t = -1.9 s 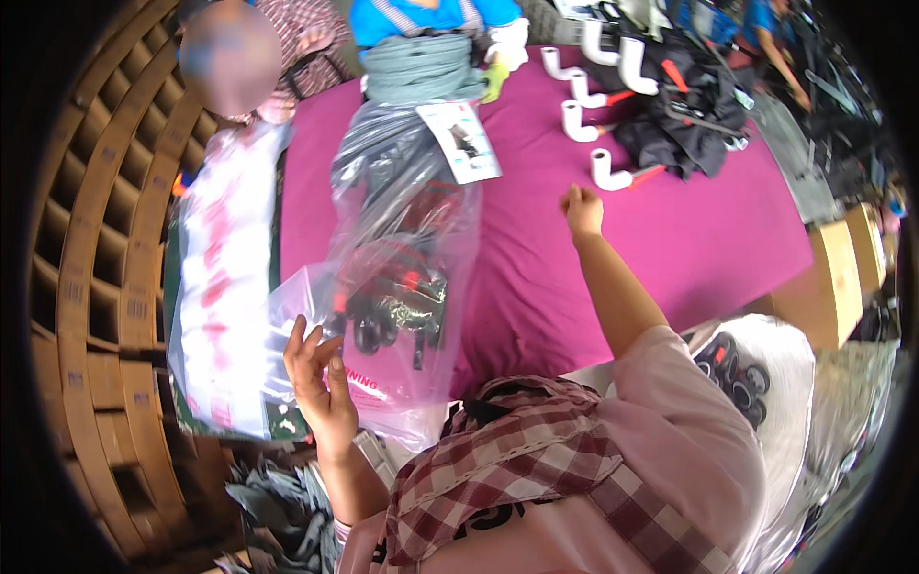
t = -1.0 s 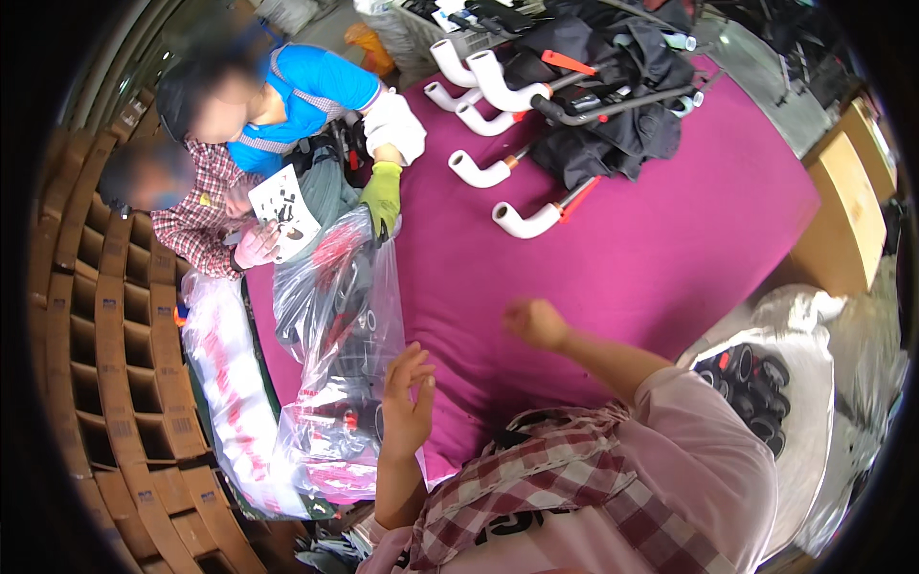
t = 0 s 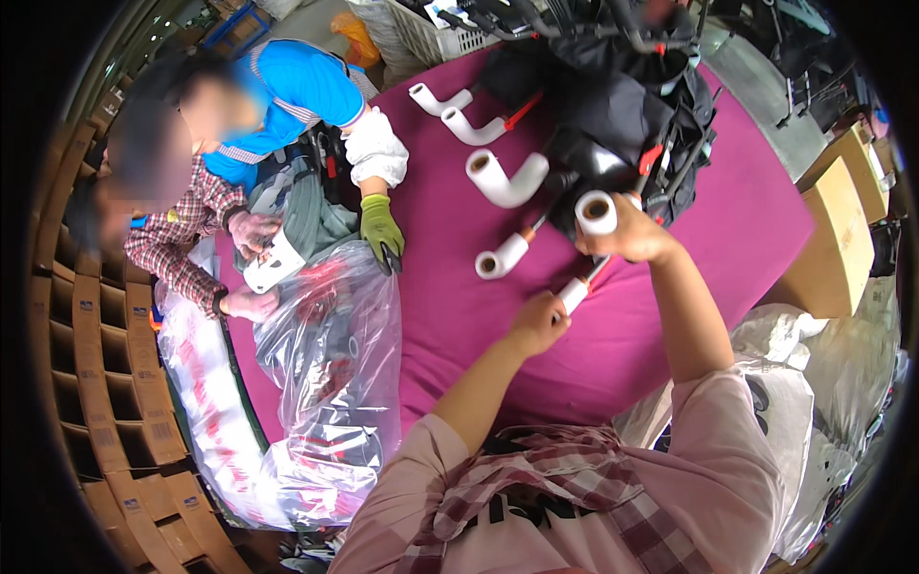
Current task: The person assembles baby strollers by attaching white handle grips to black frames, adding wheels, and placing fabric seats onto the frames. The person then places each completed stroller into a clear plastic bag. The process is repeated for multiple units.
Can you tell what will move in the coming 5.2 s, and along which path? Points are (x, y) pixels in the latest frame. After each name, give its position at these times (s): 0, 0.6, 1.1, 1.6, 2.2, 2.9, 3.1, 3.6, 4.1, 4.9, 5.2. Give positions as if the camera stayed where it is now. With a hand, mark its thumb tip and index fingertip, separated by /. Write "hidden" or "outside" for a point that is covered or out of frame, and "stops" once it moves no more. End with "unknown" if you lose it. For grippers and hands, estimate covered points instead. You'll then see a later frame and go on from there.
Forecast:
folded black stroller frame with white handles: (639, 201) (606, 330) (613, 299) (607, 365) (586, 340) (607, 336) (603, 340) (610, 335) (612, 312) (581, 320) (575, 353)
folded black stroller frame with white handles: (632, 129) (574, 235) (553, 172) (542, 182) stops
stroller wrapped in clear plastic: (327, 337) (327, 337) (327, 337) (327, 337) (327, 337) (327, 337) (327, 337) (327, 337) (327, 337) (327, 337) (267, 375)
left hand: (566, 320)/(557, 318) (511, 451)/(498, 453) (500, 452)/(489, 457) (492, 447)/(486, 444) (514, 364)/(512, 357) (538, 380)/(526, 350) (520, 387)/(519, 364) (496, 350)/(490, 335) (453, 434)/(455, 428) (394, 396)/(373, 389) (341, 412)/(332, 407)
right hand: (579, 249)/(586, 239) (418, 383)/(420, 362) (441, 313)/(448, 292) (495, 471)/(506, 457) (500, 464)/(510, 455) (504, 448)/(512, 443) (504, 456)/(511, 451) (485, 437)/(494, 433) (685, 232)/(696, 227) (714, 304)/(714, 306) (688, 383)/(687, 382)

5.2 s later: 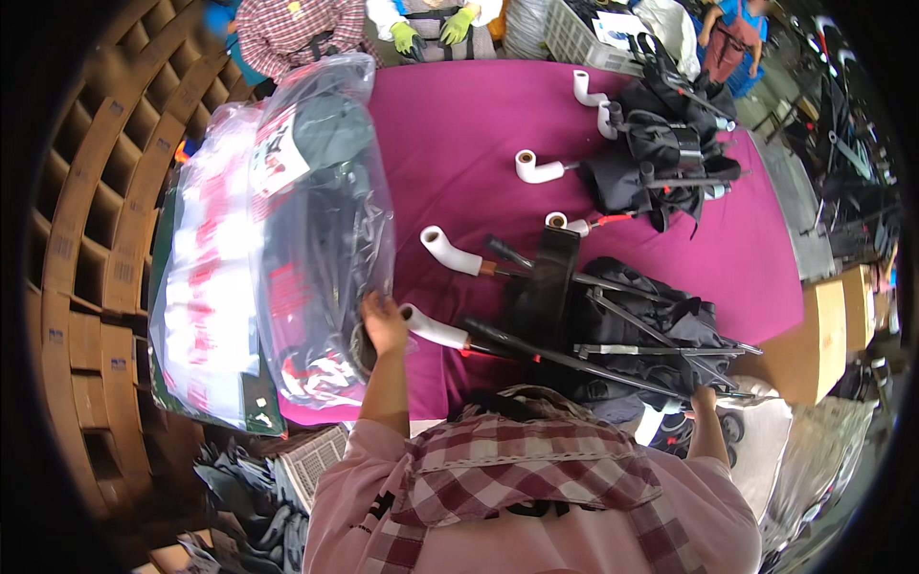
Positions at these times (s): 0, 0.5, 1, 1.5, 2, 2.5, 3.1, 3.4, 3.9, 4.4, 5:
folded black stroller frame with white handles: (617, 333) (599, 340) (573, 332) (508, 254) (454, 205) (456, 200) (445, 240) (438, 210) stops
gray-green fabric stroller canopy: hidden hidden hidden hidden hidden hidden outside outside outside (145, 509) (581, 335)
left hand: (392, 298)/(380, 291) (390, 360)/(384, 350) (419, 278)/(428, 276) (418, 340)/(411, 329) (413, 351)/(410, 338) (411, 406)/(407, 396) (362, 452)/(356, 445) (267, 525)/(250, 538) (260, 573)/outside (208, 515)/(197, 515) (405, 435)/(408, 426)
right hand: (697, 394)/(694, 394) (693, 411)/(700, 405) (651, 448)/(660, 448) (557, 404)/(568, 408) (528, 370)/(546, 360) (530, 382)/(538, 395) (477, 363)/(484, 371) (455, 375)/(460, 390) (410, 411)/(420, 419) (447, 441)/(457, 439) (627, 371)/(608, 350)

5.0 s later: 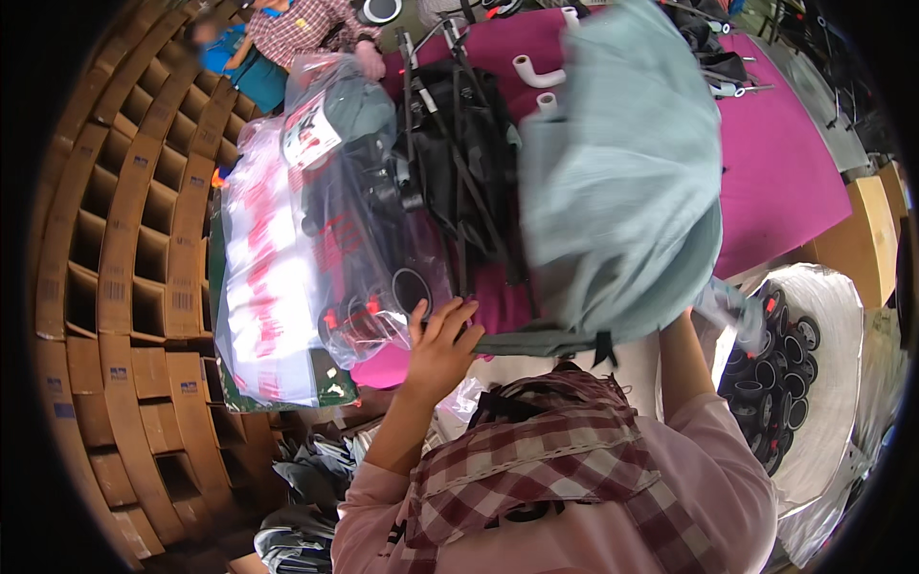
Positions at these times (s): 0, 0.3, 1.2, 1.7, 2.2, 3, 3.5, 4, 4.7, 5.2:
stroller wrapped in clear plastic: (352, 208) (352, 208) (352, 208) (341, 217) (336, 168) (336, 168) hidden hidden hidden hidden
gray-green fabric stroller canopy: (625, 215) (650, 269) (539, 221) (545, 234) (546, 237) (455, 272) (446, 273) (361, 294) (423, 166) (481, 150)
left hand: (474, 349)/(475, 335) (490, 335)/(494, 316) (432, 297)/(419, 276) (406, 311)/(403, 298) (464, 262)/(450, 262) (300, 340)/(296, 299) (384, 355)/(390, 342) (319, 295)/(324, 272) (414, 207)/(394, 196) (390, 170)/(377, 199)
right hand: (684, 260)/(660, 244) (718, 270)/(697, 248) (660, 255)/(656, 261) (649, 200)/(634, 207) (613, 228)/(620, 218) (654, 169)/(623, 157) (561, 199)/(563, 212) (567, 217)/(577, 190) (565, 131)/(587, 103) (560, 109)/(568, 116)

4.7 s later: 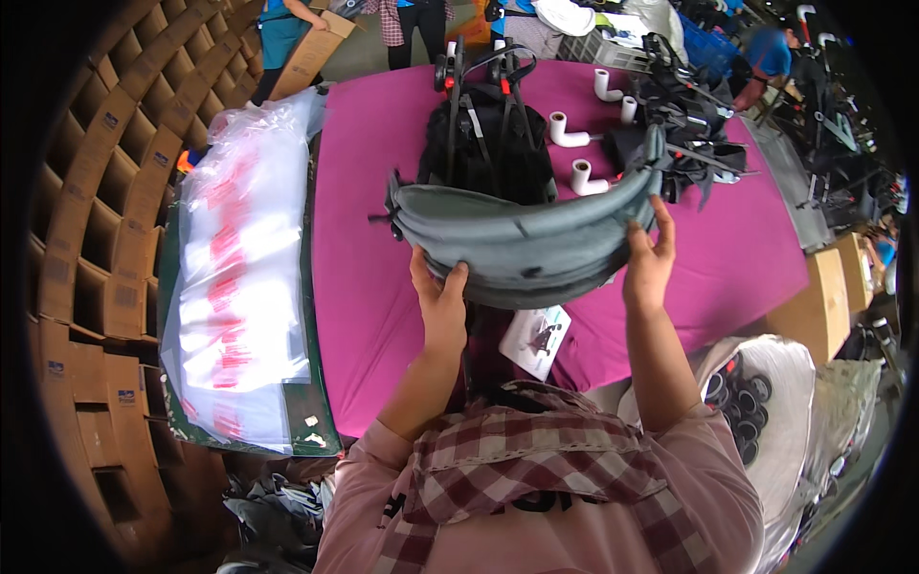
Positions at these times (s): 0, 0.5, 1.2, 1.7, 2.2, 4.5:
gray-green fabric stroller canopy: (524, 244) (527, 211) (530, 189) (532, 137) (510, 122) (504, 95)
left hand: (461, 267)/(428, 246) (418, 210)/(387, 235) (444, 228)/(402, 199) (492, 162)/(489, 144) (470, 131)/(463, 115) (684, 388)/(682, 385)
right hand: (634, 225)/(655, 200) (607, 186)/(603, 190) (619, 215)/(634, 188) (566, 170)/(558, 156) (535, 134)/(532, 118) (736, 457)/(741, 460)

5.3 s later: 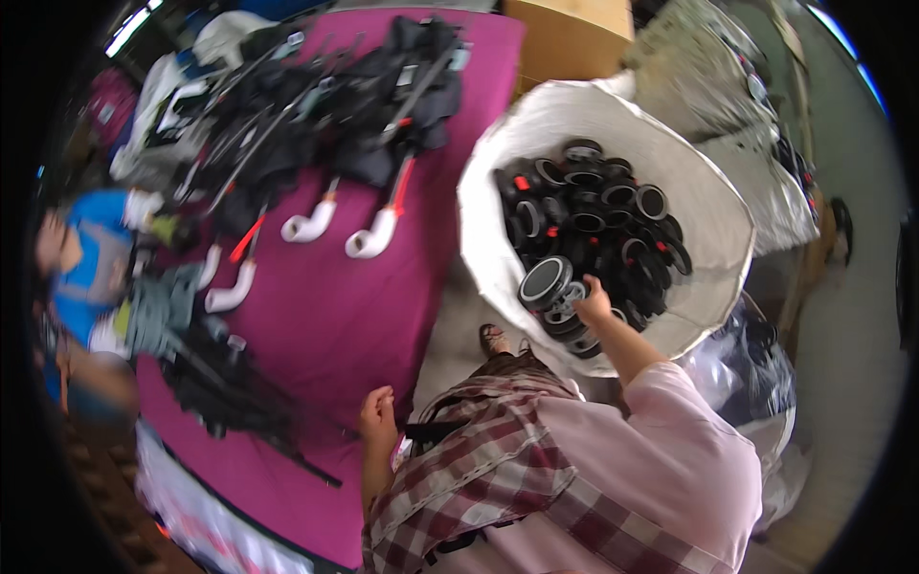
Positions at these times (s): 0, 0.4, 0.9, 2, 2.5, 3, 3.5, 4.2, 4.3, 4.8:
set of black stroller wheels: (560, 301) (394, 303) (323, 445) (296, 488) stops
clear plastic bag with red print: hidden hidden hidden hidden (236, 549) (237, 543) (244, 556) (309, 549) (316, 545) (340, 572)
left hand: (387, 395)/(388, 388) (347, 452)/(344, 442) (327, 474)/(303, 473) (302, 515)/(277, 506) (298, 552)/(293, 563) (283, 534)/(272, 537) outside (278, 507)/(257, 510) (302, 511)/(291, 509) outside
right hand: (576, 306)/(587, 283) (384, 329)/(343, 306) (362, 394)/(356, 378) (322, 458)/(310, 436) (322, 500)/(319, 494) (324, 501)/(323, 495) (313, 524)/(311, 522) (322, 493)/(321, 489) (324, 488)/(322, 484) (248, 490)/(240, 490)

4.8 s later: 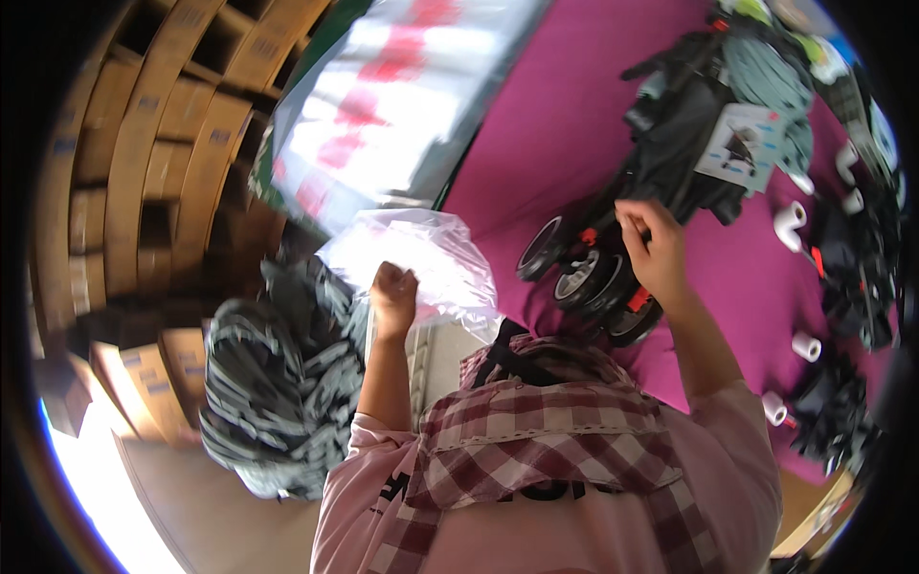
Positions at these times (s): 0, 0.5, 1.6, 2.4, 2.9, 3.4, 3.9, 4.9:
clear plastic bag with red print: (416, 265) (431, 347) (428, 382) (513, 378) (236, 456) (446, 378) (466, 388) (391, 306)
left hand: (414, 273)/(406, 280) (360, 362)/(340, 343) (418, 356)/(413, 331) (446, 423)/(456, 412) (249, 501)/(242, 497) (399, 415)/(405, 395) (403, 452)/(384, 417) (336, 325)/(321, 273)
right hand: (619, 225)/(620, 206) (454, 322)/(471, 332) (512, 417)/(513, 411) (576, 312)/(591, 300) (241, 461)/(221, 455) (492, 318)/(492, 311) (495, 427)/(467, 396) (485, 361)/(493, 349)

